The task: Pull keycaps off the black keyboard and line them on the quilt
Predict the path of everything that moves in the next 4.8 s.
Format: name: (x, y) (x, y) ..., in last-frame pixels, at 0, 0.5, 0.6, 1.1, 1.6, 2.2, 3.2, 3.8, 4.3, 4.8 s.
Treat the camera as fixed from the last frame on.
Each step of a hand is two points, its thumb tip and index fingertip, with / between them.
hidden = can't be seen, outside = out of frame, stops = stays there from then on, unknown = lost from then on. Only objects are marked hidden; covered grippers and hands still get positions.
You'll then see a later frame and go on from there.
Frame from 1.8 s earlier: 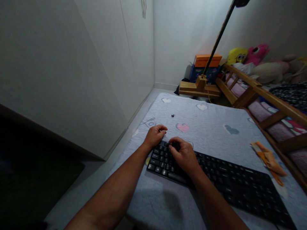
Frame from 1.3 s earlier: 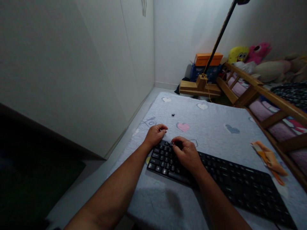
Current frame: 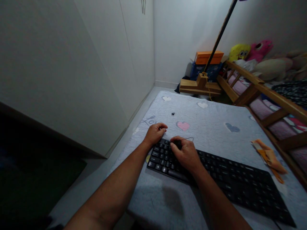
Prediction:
wire keycap puller with black handle: (180, 143) (181, 144) (181, 144) (180, 144) (177, 146) (175, 145) (173, 145) (171, 147) (174, 146) (178, 142)
right hand: (172, 144)/(169, 143) (174, 145)/(169, 144) (174, 145)/(169, 144) (172, 144)/(168, 142) (170, 145)/(167, 143) (168, 144)/(165, 143) (167, 144)/(165, 143) (166, 145)/(166, 146) (168, 144)/(166, 145) (172, 143)/(168, 143)

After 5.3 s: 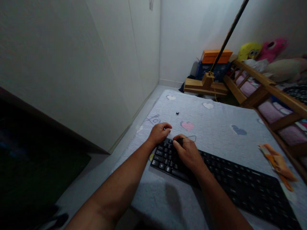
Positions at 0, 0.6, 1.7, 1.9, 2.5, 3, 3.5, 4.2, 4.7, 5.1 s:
wire keycap puller with black handle: (181, 141) (182, 141) (179, 141) (182, 139) (182, 139) (181, 142) (179, 141) (178, 140) (180, 137) (183, 135)

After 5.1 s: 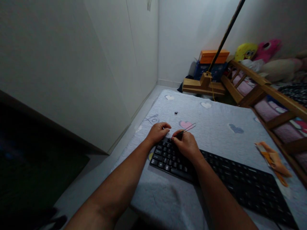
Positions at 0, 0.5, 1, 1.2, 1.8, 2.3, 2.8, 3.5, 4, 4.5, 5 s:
wire keycap puller with black handle: (181, 134) (187, 132) (190, 133) (194, 135) (211, 149) (194, 128) (177, 124) (183, 112) (182, 112) (182, 112) (186, 110)
black keycap: (170, 139) (175, 137) (174, 134) (173, 132) (174, 125) (176, 127) (175, 126) (179, 113) stops
left hand: (169, 130)/(171, 130) (174, 139)/(176, 137) (173, 136)/(174, 134) (173, 134)/(173, 132) (172, 126)/(173, 124) (174, 129)/(176, 127) (174, 128)/(176, 126) (170, 123)/(172, 123) stops
right hand: (174, 138)/(172, 138) (177, 136)/(177, 136) (180, 136)/(179, 136) (185, 138)/(184, 137) (200, 148)/(198, 148) (190, 132)/(185, 134) (178, 128)/(175, 127) (182, 115)/(179, 113) (181, 115)/(179, 113) (181, 115)/(179, 113) (182, 113)/(181, 113)

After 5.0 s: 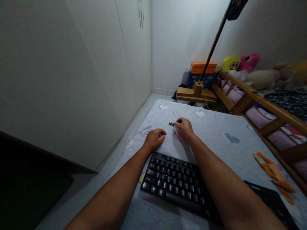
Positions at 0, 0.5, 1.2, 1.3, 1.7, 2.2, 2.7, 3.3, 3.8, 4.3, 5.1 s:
wire keycap puller with black handle: (180, 121) (200, 134) (182, 165) (182, 165) (181, 166) (178, 167) (175, 166) (178, 165) (178, 162) (178, 158) (183, 153)
right hand: (176, 124)/(176, 123) (191, 133)/(186, 139) (174, 164)/(170, 160) (173, 165)/(169, 160) (172, 165)/(168, 160) (170, 164)/(168, 162) (170, 165)/(167, 164) (173, 163)/(170, 160) (173, 162)/(170, 160) (172, 159)/(170, 158) (175, 156)/(173, 155)

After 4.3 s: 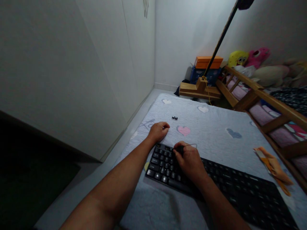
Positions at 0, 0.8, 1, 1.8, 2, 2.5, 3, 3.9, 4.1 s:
wire keycap puller with black handle: (181, 149) (186, 145) (191, 143) (197, 142) (194, 141) (185, 136) (189, 120) (183, 117) (183, 116)
black keycap: (172, 149) (174, 148) (179, 144) (180, 140) (180, 140) (179, 139) (183, 122) (179, 119) (179, 119)
left hand: (167, 130)/(169, 129) (171, 132)/(172, 132) (176, 138)/(176, 137) (178, 143)/(179, 141) (178, 142)/(179, 140) (178, 141)/(178, 139) (170, 128)/(170, 127) (169, 129)/(170, 130) (169, 130)/(171, 130)
right hand: (176, 150)/(173, 149) (178, 147)/(177, 147) (183, 144)/(181, 144) (191, 145)/(189, 146) (190, 145)/(186, 144) (181, 141)/(179, 140) (185, 124)/(184, 124) (181, 120)/(179, 119) (181, 119)/(179, 118)

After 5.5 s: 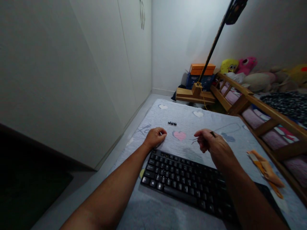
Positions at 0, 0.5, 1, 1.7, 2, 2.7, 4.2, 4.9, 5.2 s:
wire keycap puller with black handle: (212, 134) (194, 165) (184, 164) (181, 164) (183, 163) (182, 160) (190, 149) (196, 147) (187, 144)
black keycap: hidden hidden hidden hidden (172, 157) (172, 157) (178, 152) (177, 147) (177, 146)
left hand: (165, 136)/(166, 136) (165, 136)/(166, 136) (165, 136)/(166, 136) (165, 136)/(166, 136) (164, 136)/(166, 136) (165, 136)/(166, 136) (176, 153)/(177, 151) (176, 147)/(175, 146) (176, 147)/(175, 146)
right hand: (202, 130)/(194, 137) (182, 163)/(180, 160) (175, 163)/(173, 160) (173, 162)/(172, 161) (176, 161)/(174, 160) (176, 159)/(174, 158) (181, 151)/(181, 151) (190, 151)/(186, 151) (180, 148)/(178, 146)

